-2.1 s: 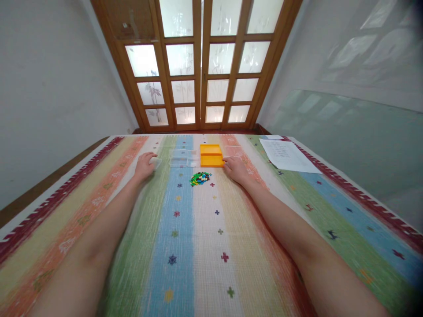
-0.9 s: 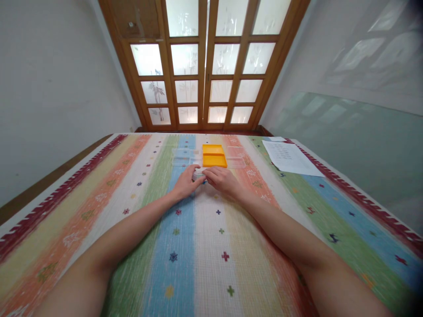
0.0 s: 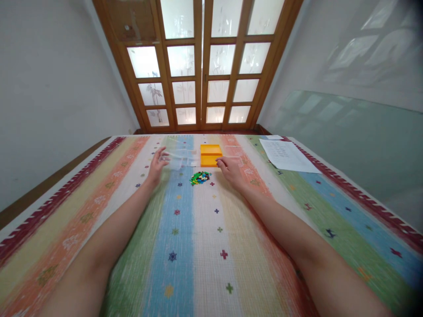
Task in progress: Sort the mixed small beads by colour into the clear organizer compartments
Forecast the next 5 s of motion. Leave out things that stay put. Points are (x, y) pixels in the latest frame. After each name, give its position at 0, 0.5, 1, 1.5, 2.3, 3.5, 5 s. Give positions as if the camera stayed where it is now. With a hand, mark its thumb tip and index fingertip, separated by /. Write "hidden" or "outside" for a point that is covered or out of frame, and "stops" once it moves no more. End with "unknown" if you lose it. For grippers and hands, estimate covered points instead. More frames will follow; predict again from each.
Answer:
left hand: (167, 162)/(165, 148) (157, 163)/(157, 155) (167, 165)/(167, 162) (170, 165)/(172, 162) (173, 164)/(173, 166) (171, 164)/(174, 164) (207, 185)/(207, 170)
right hand: (219, 161)/(216, 163) (228, 162)/(225, 160) (224, 167)/(222, 162) (224, 167)/(223, 165) (226, 164)/(222, 164) (227, 165)/(222, 160) (224, 164)/(221, 160)

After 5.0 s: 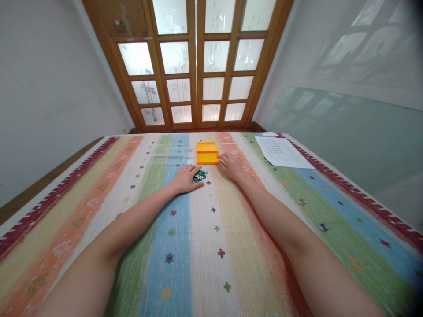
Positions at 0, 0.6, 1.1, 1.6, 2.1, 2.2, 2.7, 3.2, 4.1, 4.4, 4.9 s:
left hand: (203, 184)/(204, 168) (206, 176)/(208, 172) (209, 175)/(209, 171) (199, 180)/(203, 170) (192, 178)/(194, 170) (192, 178)/(194, 170) (194, 177)/(197, 169) (192, 175)/(195, 170) (189, 173)/(193, 172) (180, 172)/(188, 170) (184, 174)/(187, 172)
right hand: (220, 162)/(217, 159) (220, 163)/(216, 160) (219, 163)/(216, 162) (214, 166)/(212, 167) (206, 176)/(201, 171) (206, 177)/(201, 171) (204, 175)/(198, 172) (206, 175)/(203, 174) stops

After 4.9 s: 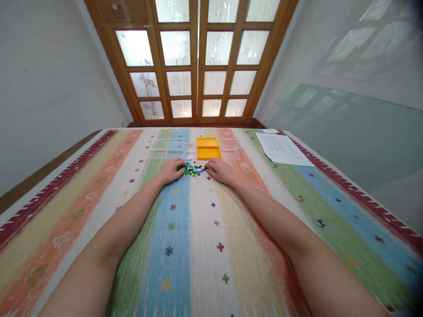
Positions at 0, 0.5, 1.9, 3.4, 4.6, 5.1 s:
left hand: (184, 169)/(187, 167) (183, 167)/(185, 167) (185, 169)/(186, 167) (188, 168)/(191, 168) (195, 175)/(195, 174) (193, 174)/(195, 175)

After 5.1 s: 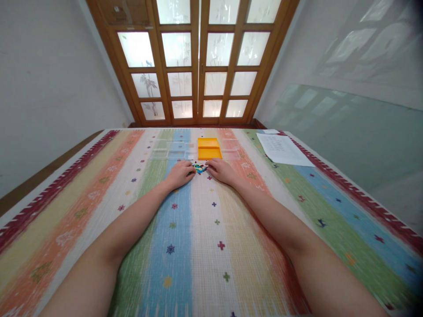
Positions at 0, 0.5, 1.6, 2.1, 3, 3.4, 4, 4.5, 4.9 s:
left hand: (194, 174)/(196, 175) (192, 174)/(194, 174) (193, 180)/(197, 179) (196, 175)/(197, 176) (176, 156)/(177, 157) (166, 155)/(166, 153) (159, 154)/(160, 152) (156, 155)/(157, 150) (157, 156)/(156, 151)

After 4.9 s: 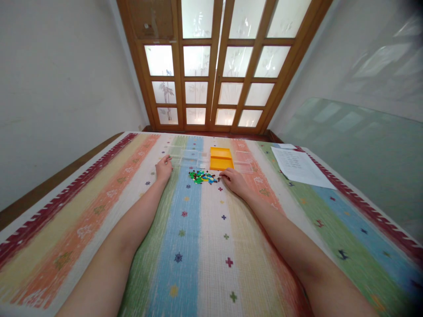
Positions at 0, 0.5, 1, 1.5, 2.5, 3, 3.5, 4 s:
left hand: (170, 161)/(170, 155) (172, 162)/(173, 157) (177, 164)/(180, 162) (178, 164)/(180, 161) (196, 177)/(197, 177) (193, 169)/(194, 170) (185, 163)/(186, 161) (183, 163)/(183, 156)
right hand: (224, 177)/(220, 177) (225, 176)/(221, 176) (232, 169)/(229, 167) (242, 165)/(239, 162) (234, 170)/(230, 168) (230, 172)/(227, 170) (222, 177)/(218, 177) (222, 177)/(218, 179)

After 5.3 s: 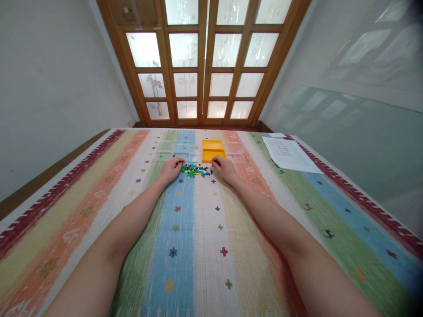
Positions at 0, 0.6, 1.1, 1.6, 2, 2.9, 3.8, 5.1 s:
left hand: (182, 164)/(185, 163) (184, 166)/(187, 166) (183, 166)/(187, 166) (180, 168)/(185, 167) (180, 169)/(184, 168) (184, 169)/(185, 169) (179, 162)/(180, 161) (172, 161)/(175, 159)
right hand: (213, 163)/(211, 164) (218, 160)/(215, 159) (221, 157)/(218, 153) unknown

